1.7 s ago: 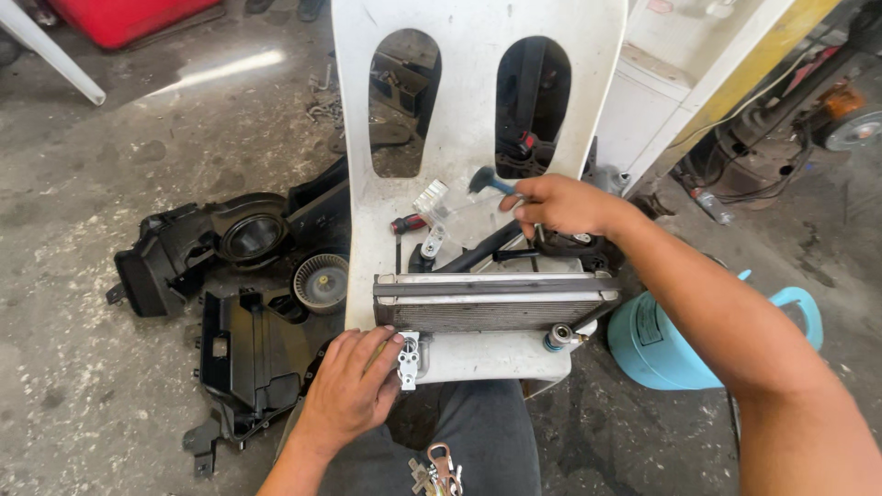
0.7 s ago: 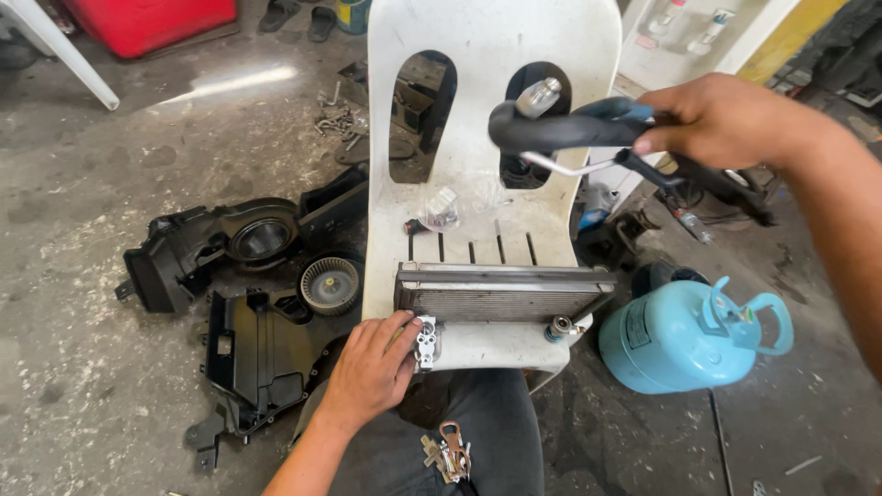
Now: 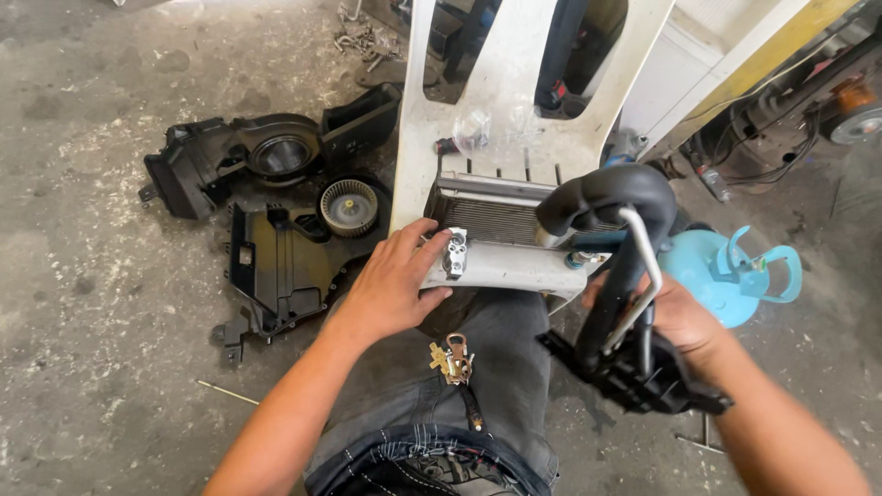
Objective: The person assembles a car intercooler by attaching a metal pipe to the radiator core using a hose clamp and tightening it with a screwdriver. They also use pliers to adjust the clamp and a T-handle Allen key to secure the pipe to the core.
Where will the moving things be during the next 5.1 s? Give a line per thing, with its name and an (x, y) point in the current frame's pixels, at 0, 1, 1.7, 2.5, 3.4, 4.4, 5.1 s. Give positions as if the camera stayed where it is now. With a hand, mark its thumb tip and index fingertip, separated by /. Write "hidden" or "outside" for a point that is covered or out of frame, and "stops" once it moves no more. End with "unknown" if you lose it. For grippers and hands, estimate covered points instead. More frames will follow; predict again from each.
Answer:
blue T-handle Allen key: hidden (482, 285) (522, 264) (521, 274) (496, 285) (505, 288) (578, 301)
foam-covered pipe assembly with black bracket: (627, 269) (438, 230) (364, 224) (378, 209) (395, 213) stops
left hand: (444, 293)/(446, 230) (456, 298)/(442, 236) (405, 305)/(409, 301) (409, 292)/(412, 289) (397, 280)/(411, 272) stops
right hand: (621, 310)/(596, 290) (448, 318)/(444, 305) (499, 295)/(487, 290) (497, 302)/(485, 301) (478, 309)/(468, 304) (483, 303)/(468, 301) (544, 297)/(530, 302)

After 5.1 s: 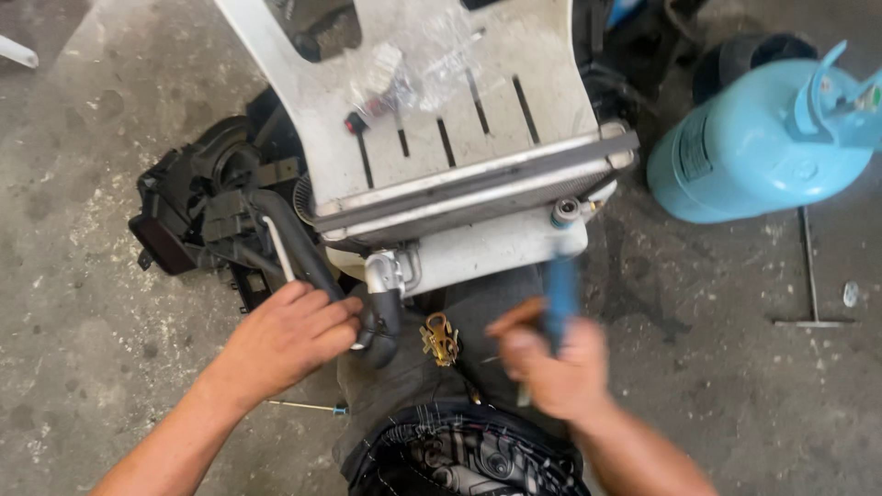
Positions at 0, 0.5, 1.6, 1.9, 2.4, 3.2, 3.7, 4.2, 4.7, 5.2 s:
blue T-handle Allen key: (560, 296) (427, 112) (423, 124) (430, 124) stops
foam-covered pipe assembly with black bracket: (303, 255) (288, 252) (285, 256) (290, 251) (301, 268) (302, 279) (321, 269) (329, 250) (323, 249) (310, 253)
finned aluminium radiator core: (471, 193) (471, 193) (471, 193) (471, 193) (471, 193) (471, 193) (498, 195) (487, 198) (459, 205) (443, 208)
left hand: (336, 338)/(347, 327) (341, 333)/(347, 326) (342, 336)/(350, 326) (348, 331)/(356, 323) (350, 345)/(356, 340) (357, 351)/(362, 340) (378, 335)/(338, 304) (409, 295)/(392, 256) (314, 332)/(360, 279) (354, 327)/(362, 296)
right hand: (508, 317)/(495, 321) (444, 120)/(460, 104) (445, 120)/(412, 93) (454, 127)/(475, 143) (423, 263)/(412, 260) (390, 248)/(399, 283) (406, 238)/(404, 261) (411, 242)/(405, 261) (418, 239)/(412, 255) (382, 269)/(393, 261)

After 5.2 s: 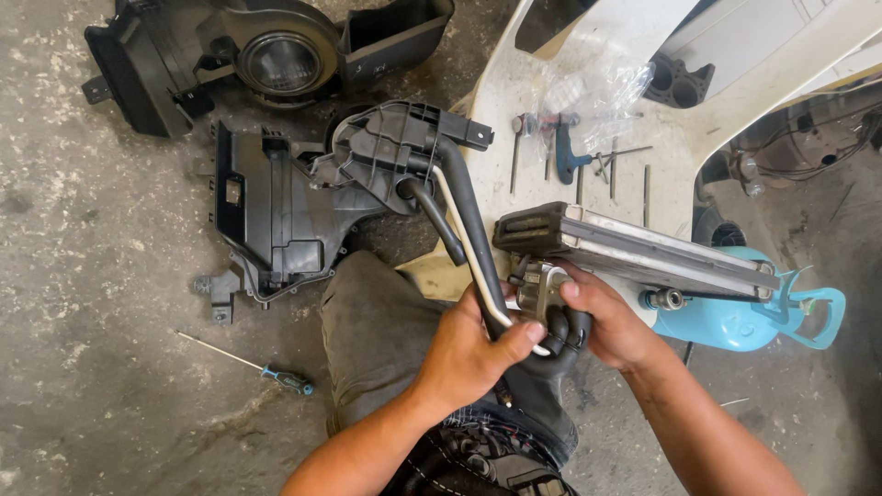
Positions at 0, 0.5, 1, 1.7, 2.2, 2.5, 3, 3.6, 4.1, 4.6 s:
foam-covered pipe assembly with black bracket: (467, 227) (467, 226) (465, 225) (469, 225) (459, 227) (456, 225) (448, 219) (438, 213) (462, 226) (497, 249)
finned aluminium radiator core: (631, 252) (632, 254) (629, 245) (631, 249) (628, 247) (629, 246) (610, 241) (607, 244) (611, 237) (646, 239)
long thin metal bolt: (604, 168) (604, 168) (604, 168) (604, 168) (604, 168) (604, 168) (604, 168) (642, 185) (697, 210) (709, 201)
left hand: (533, 331)/(517, 298) (527, 332)/(512, 294) (532, 328)/(516, 299) (528, 348)/(510, 319) (519, 326)/(509, 312) (520, 329)/(507, 317) (511, 334)/(496, 320) (507, 334)/(487, 314) (522, 327)/(506, 312) (523, 356)/(564, 353)
right hand: (567, 284)/(526, 271) (565, 287)/(527, 270) (565, 272)/(522, 277) (559, 280)/(525, 279) (552, 262)/(512, 276) (568, 255)/(516, 273) (651, 236)/(642, 228) (602, 147)/(591, 144) (715, 208)/(710, 188) (709, 215)/(710, 214)

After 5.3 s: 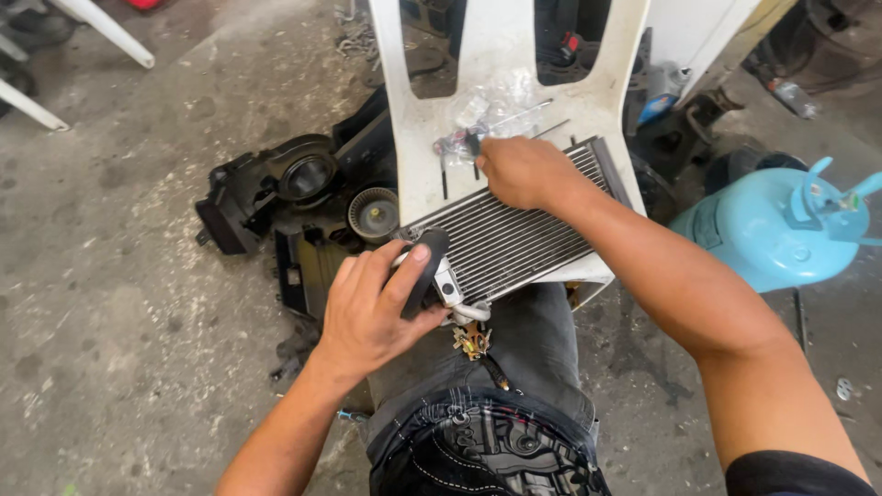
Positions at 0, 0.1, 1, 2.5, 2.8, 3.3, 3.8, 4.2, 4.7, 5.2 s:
finned aluminium radiator core: (517, 227) (512, 235) (507, 213) (506, 206) (494, 205) (497, 202) (501, 218) (505, 214) (515, 216) (514, 216)
long thin metal bolt: hidden hidden hidden hidden hidden hidden hidden (536, 254) (487, 303) (474, 302)
left hand: (440, 309)/(418, 247) (436, 309)/(403, 240) (442, 290)/(405, 221) (439, 279)/(409, 216) (439, 284)/(413, 222) (441, 283)/(418, 222) stops
right hand: (483, 159)/(496, 163) (466, 171)/(478, 174) (473, 314)/(479, 305) (439, 302)/(484, 299) (568, 157)/(575, 162) (537, 152)/(533, 144) (555, 145)/(549, 135) (552, 256)/(556, 250) (490, 323)/(505, 323) (476, 315)/(489, 315)

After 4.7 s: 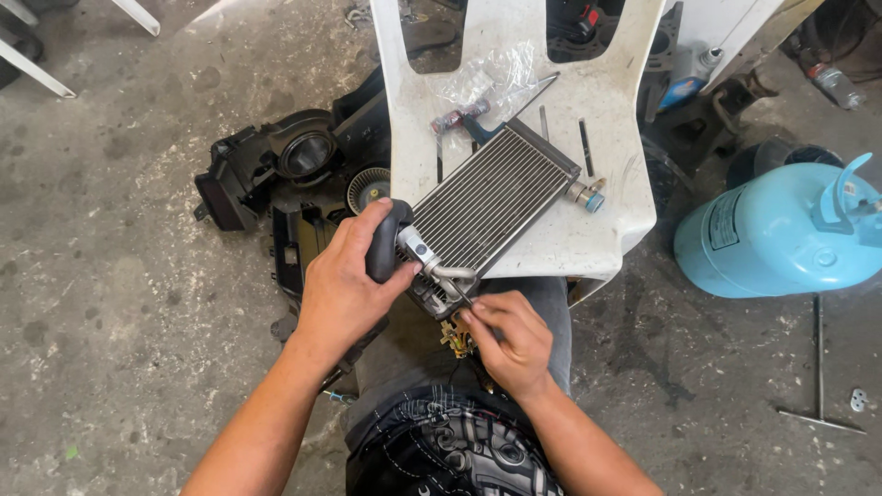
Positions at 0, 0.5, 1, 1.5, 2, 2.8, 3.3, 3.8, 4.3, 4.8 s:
blue T-handle Allen key: (487, 135) (487, 135) (487, 135) (487, 135) (487, 135) (596, 311) (528, 400) (533, 392) (549, 381) (540, 385)
finned aluminium radiator core: (489, 200) (487, 199) (487, 190) (483, 186) (465, 195) (465, 208) (488, 211) (487, 208) (484, 214) (483, 215)
long thin metal bolt: (462, 293) (448, 292) (444, 284) hidden hidden hidden hidden hidden hidden hidden
left hand: (415, 269)/(384, 201) (414, 267)/(384, 199) (415, 267)/(385, 198) (415, 266)/(384, 199) (411, 272)/(383, 203) (428, 308)/(375, 203) (433, 307)/(380, 198) (433, 303)/(381, 198) stops
right hand: (465, 314)/(480, 315) (450, 306)/(462, 306) (447, 294)/(473, 287) (454, 283)/(470, 263) (496, 121)/(510, 111) (609, 339)/(604, 307) (531, 434)/(529, 409) (543, 413)/(520, 389) (564, 402)/(607, 343) (571, 388)/(543, 372)

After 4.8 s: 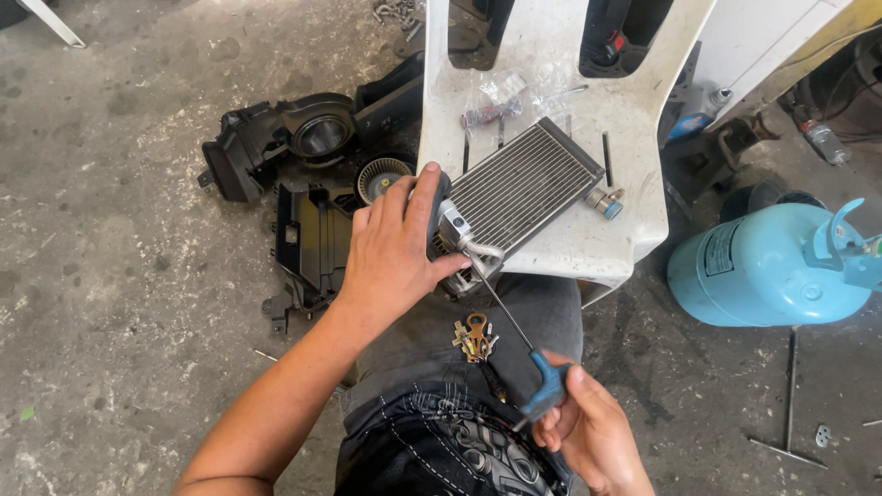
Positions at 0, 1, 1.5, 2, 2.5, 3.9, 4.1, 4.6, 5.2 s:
blue T-handle Allen key: (546, 372) (559, 352) (559, 358) (557, 357) (559, 354) (565, 357) (561, 356) (568, 357) (567, 362)
foam-covered pipe assembly with black bracket: (437, 214) (410, 252) stops
left hand: (462, 270)/(429, 166) (533, 326)/(545, 337) (537, 324)/(548, 336) (538, 318)/(547, 335) (535, 313)/(544, 333) (532, 309)/(542, 327) stops
right hand: (577, 375)/(549, 361) (591, 377)/(602, 352) (580, 389)/(589, 372) (588, 371)/(568, 369) (595, 367)/(567, 386) (608, 361)/(572, 380) (589, 388)/(589, 380) (600, 377)/(582, 373) (581, 406)/(600, 371)

